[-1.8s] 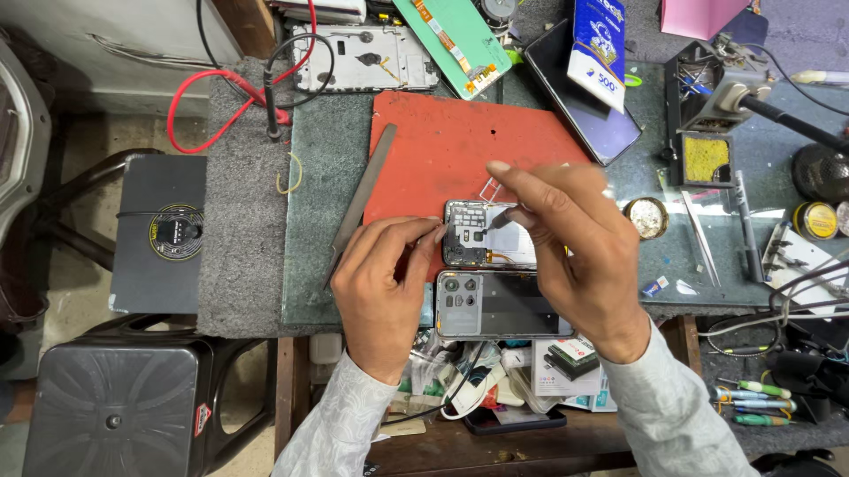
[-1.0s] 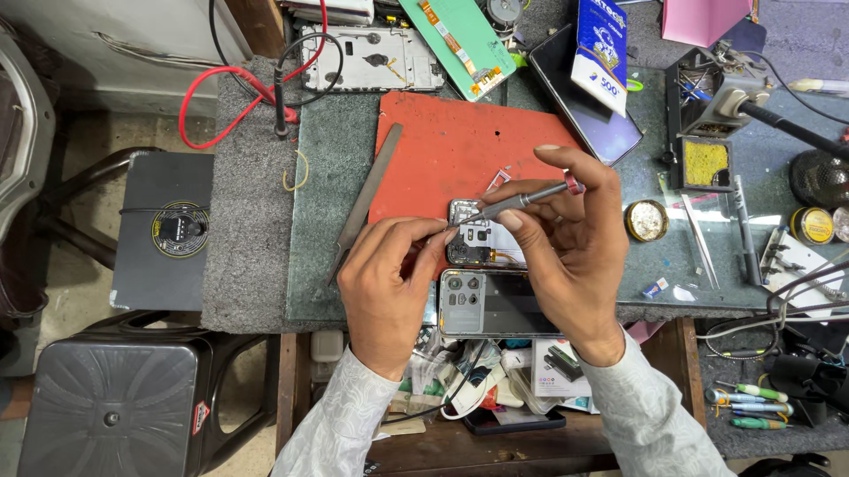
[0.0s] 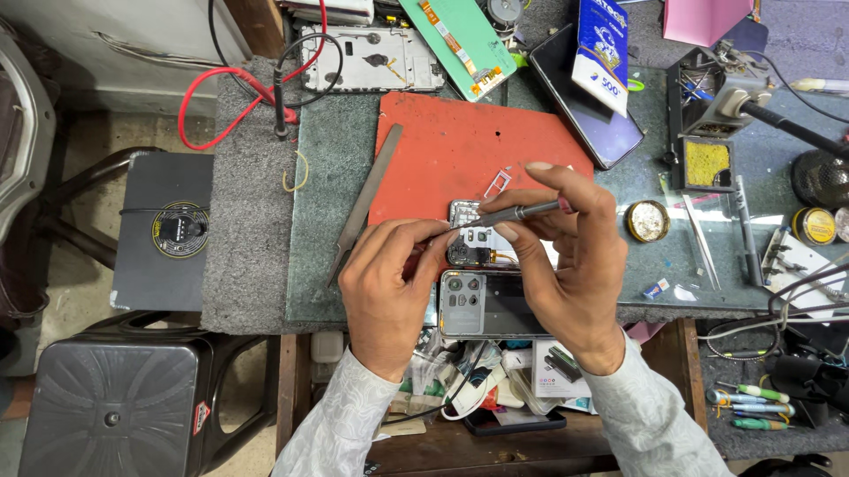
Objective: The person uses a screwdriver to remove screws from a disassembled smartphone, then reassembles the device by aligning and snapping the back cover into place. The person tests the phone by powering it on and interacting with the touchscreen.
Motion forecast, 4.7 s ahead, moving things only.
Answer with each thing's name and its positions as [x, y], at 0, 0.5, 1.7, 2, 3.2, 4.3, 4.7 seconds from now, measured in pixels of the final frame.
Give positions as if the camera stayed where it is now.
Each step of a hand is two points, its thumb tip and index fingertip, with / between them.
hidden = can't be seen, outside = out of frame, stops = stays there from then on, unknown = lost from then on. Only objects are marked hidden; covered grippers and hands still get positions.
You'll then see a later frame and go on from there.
precision screwdriver with red cap: [512, 213] [513, 217] [480, 209] [473, 211] [525, 199] [527, 223] [491, 244]
left hand: [447, 236]/[440, 227] [450, 239]/[440, 227] [413, 223]/[409, 233] [425, 225]/[416, 224] [451, 236]/[446, 228] [432, 221]/[435, 193] [394, 218]/[415, 178]
right hand: [506, 223]/[539, 169] [506, 227]/[539, 171] [493, 213]/[483, 157] [487, 211]/[469, 175] [517, 201]/[551, 145] [519, 225]/[559, 167] [485, 252]/[494, 200]

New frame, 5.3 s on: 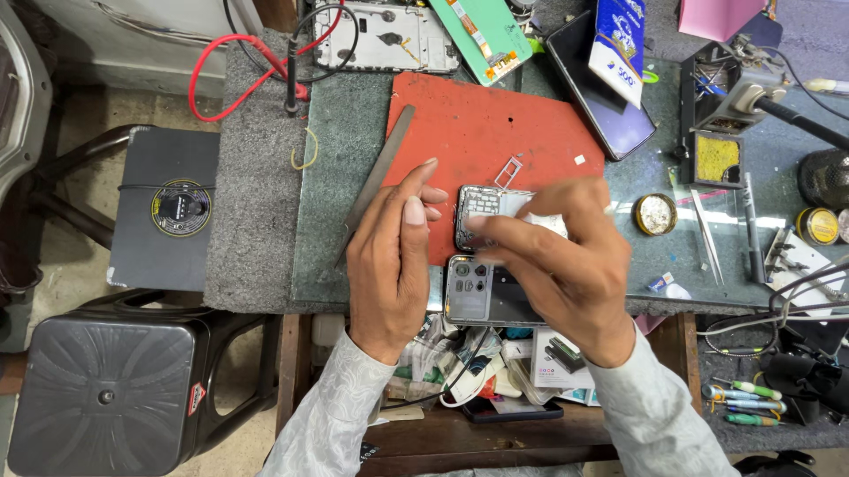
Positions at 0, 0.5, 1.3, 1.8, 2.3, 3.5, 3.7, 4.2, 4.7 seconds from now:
precision screwdriver with red cap: [483, 242] [494, 230] [513, 208] [648, 256] [622, 214] [629, 188] stops
mint green phone back cover: [507, 294] [507, 294] [507, 294] [507, 294] [507, 294] [528, 225] [521, 226] stops
SIM card tray: [508, 171] [508, 171] [508, 171] [508, 171] [517, 171] [450, 130] stops
left hand: [411, 202]/[432, 163] [414, 203]/[433, 166] [438, 207]/[441, 175] [471, 271]/[459, 224] [521, 182]/[507, 161] [448, 198]/[452, 155] [454, 220]/[465, 175] [459, 231]/[470, 182] [462, 232]/[470, 199]
right hand: [490, 249]/[479, 215] [485, 243]/[475, 204] [528, 207]/[535, 164] [611, 257]/[624, 225] [633, 224]/[649, 178] [569, 273]/[595, 187] [557, 274]/[564, 189] [553, 263]/[559, 188] [551, 265]/[551, 190]

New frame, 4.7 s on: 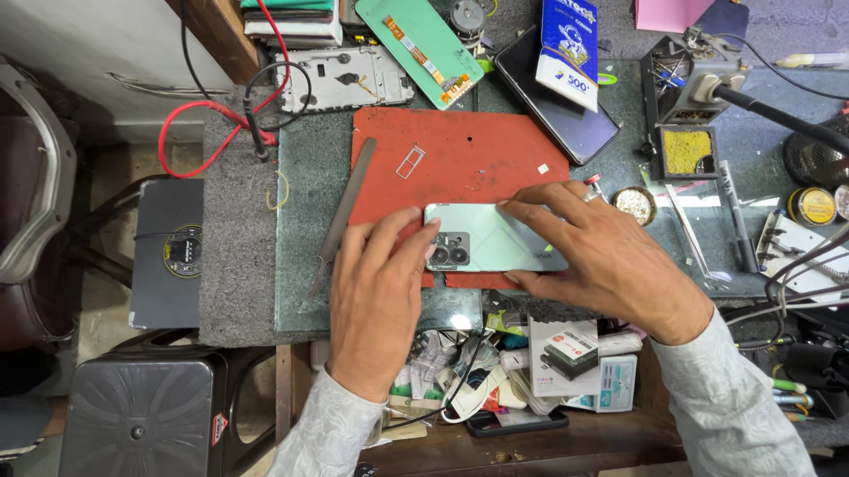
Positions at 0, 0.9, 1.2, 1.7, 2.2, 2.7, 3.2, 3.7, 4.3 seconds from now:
smartphone body with printed screen film: [495, 238] [497, 228] [499, 239] [489, 240] [488, 227] [490, 225] stops
mint green phone back cover: [495, 237] [498, 229] [500, 239] [491, 241] [490, 226] [493, 224] [492, 219] [490, 213] [492, 220]
left hand: [425, 256]/[429, 225] [442, 240]/[441, 210] [440, 246]/[443, 217] [472, 266]/[481, 258] [489, 261]/[491, 248] [486, 254]/[488, 245] [483, 248]/[488, 238] [517, 261]/[509, 254] [488, 253]/[490, 249]
right hand: [516, 279]/[506, 207] [520, 278]/[539, 182] [455, 191]/[454, 197] [431, 203]/[434, 211] [491, 197]/[478, 194] [588, 201]/[576, 216] [562, 255]/[557, 228] [568, 253]/[571, 200] [518, 202]/[504, 202]

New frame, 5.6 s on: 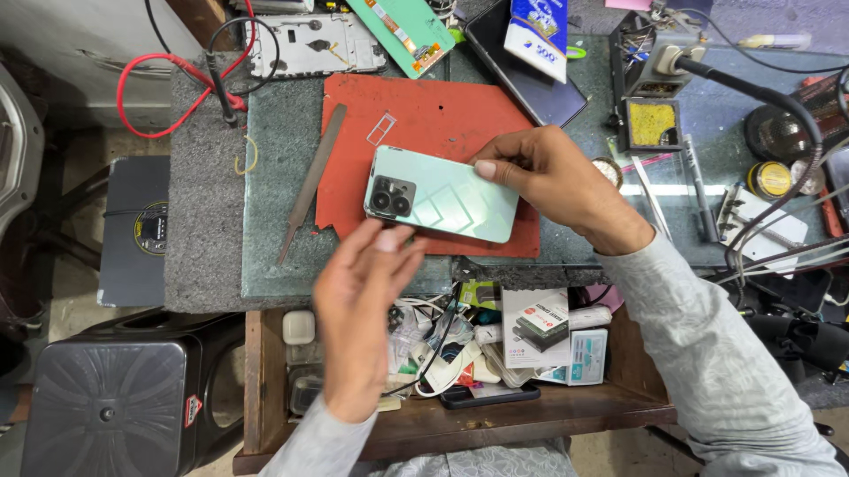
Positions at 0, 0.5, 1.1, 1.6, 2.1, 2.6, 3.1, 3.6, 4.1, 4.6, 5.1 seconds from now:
smartphone body with printed screen film: [442, 195] [437, 199] [437, 227] [402, 192] [411, 181] [467, 216] [499, 214] [478, 252] [427, 194] [418, 197] [430, 187]
mint green phone back cover: [442, 193] [437, 199] hidden hidden hidden [477, 187] [501, 205] [479, 245] hidden hidden hidden
left hand: [385, 241]/[389, 219] [352, 279]/[357, 250] [369, 230]/[454, 202] [324, 150]/[429, 124] [341, 132]/[438, 113] [485, 228]/[490, 205] [477, 215]/[482, 183] [445, 229]/[470, 205] [423, 179]/[423, 139] [390, 139]/[376, 116] [449, 216]/[412, 139]
right hand: [479, 171]/[471, 173] [459, 237]/[470, 168] [454, 303]/[445, 286] [455, 333]/[477, 273] [457, 310]/[477, 259] [506, 217]/[526, 170] [530, 210]/[542, 188] [498, 242]/[496, 219] [529, 169]/[524, 158] stops

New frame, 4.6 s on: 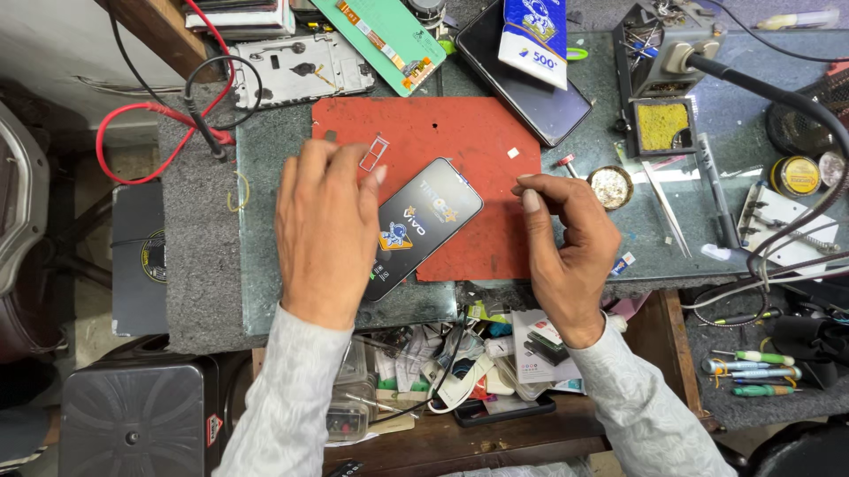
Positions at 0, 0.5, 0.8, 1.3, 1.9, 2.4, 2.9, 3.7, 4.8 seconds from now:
smartphone body with printed screen film: [414, 228] [425, 217] [418, 224] [424, 220] [434, 202] [432, 198] [436, 203] [440, 212] [436, 204]
mint green phone back cover: hidden hidden hidden hidden [460, 194] [463, 189] [467, 198] [479, 210] [466, 193]
left hand: [380, 170]/[363, 147] [448, 244]/[402, 170] [429, 264]/[374, 173] [451, 254]/[400, 169] [457, 227]/[420, 162] [458, 225]/[418, 161] [461, 227]/[420, 159] [469, 242]/[421, 163] [469, 244]/[418, 154]
right hand: [530, 193]/[527, 182] [524, 196]/[523, 183] [522, 198]/[521, 187] [508, 222]/[504, 205] [472, 264]/[485, 215] [478, 254]/[488, 210] [492, 240]/[489, 212] [491, 246]/[486, 231] [484, 246]/[487, 223]

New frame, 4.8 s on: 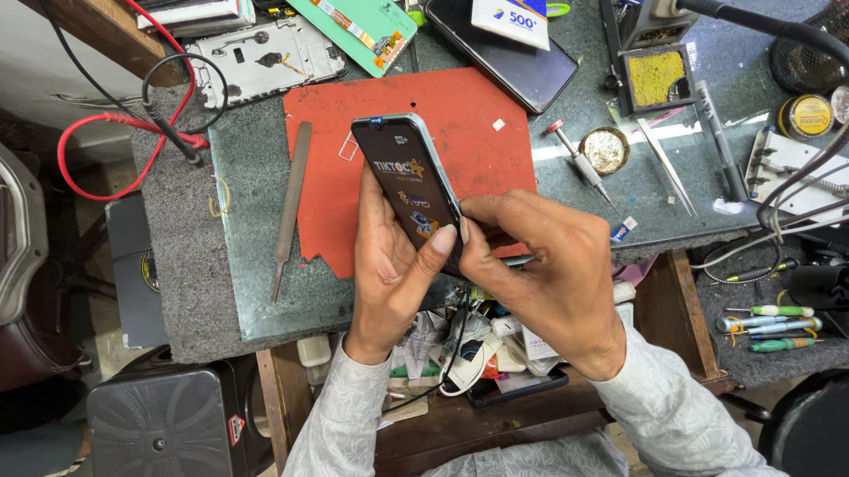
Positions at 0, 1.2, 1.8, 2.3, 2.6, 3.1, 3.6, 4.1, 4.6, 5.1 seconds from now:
smartphone body with printed screen film: [411, 193] [390, 192] [410, 205] [430, 208] [429, 210] [436, 212] [432, 228] [432, 217] [434, 229] [425, 220]
mint green phone back cover: [442, 179] [417, 176] [409, 195] [429, 200] [429, 202] [436, 204] [432, 219] [432, 209] [425, 202] [416, 191]
left hand: [451, 232]/[389, 141] [433, 226]/[380, 163] [380, 209]/[349, 171] [403, 215]/[403, 195] [402, 219]/[405, 199] [430, 243]/[399, 175] [437, 252]/[399, 170] [425, 251]/[406, 203] [412, 248]/[394, 226] [404, 239]/[390, 218]
right hand: [465, 234]/[466, 210] [453, 240]/[441, 206] [485, 211]/[464, 185] [481, 205]/[447, 187] [491, 206]/[448, 190] [498, 209]/[480, 177] [501, 224]/[481, 201] [506, 216]/[478, 187] [499, 220]/[475, 187] [485, 195]/[451, 179]

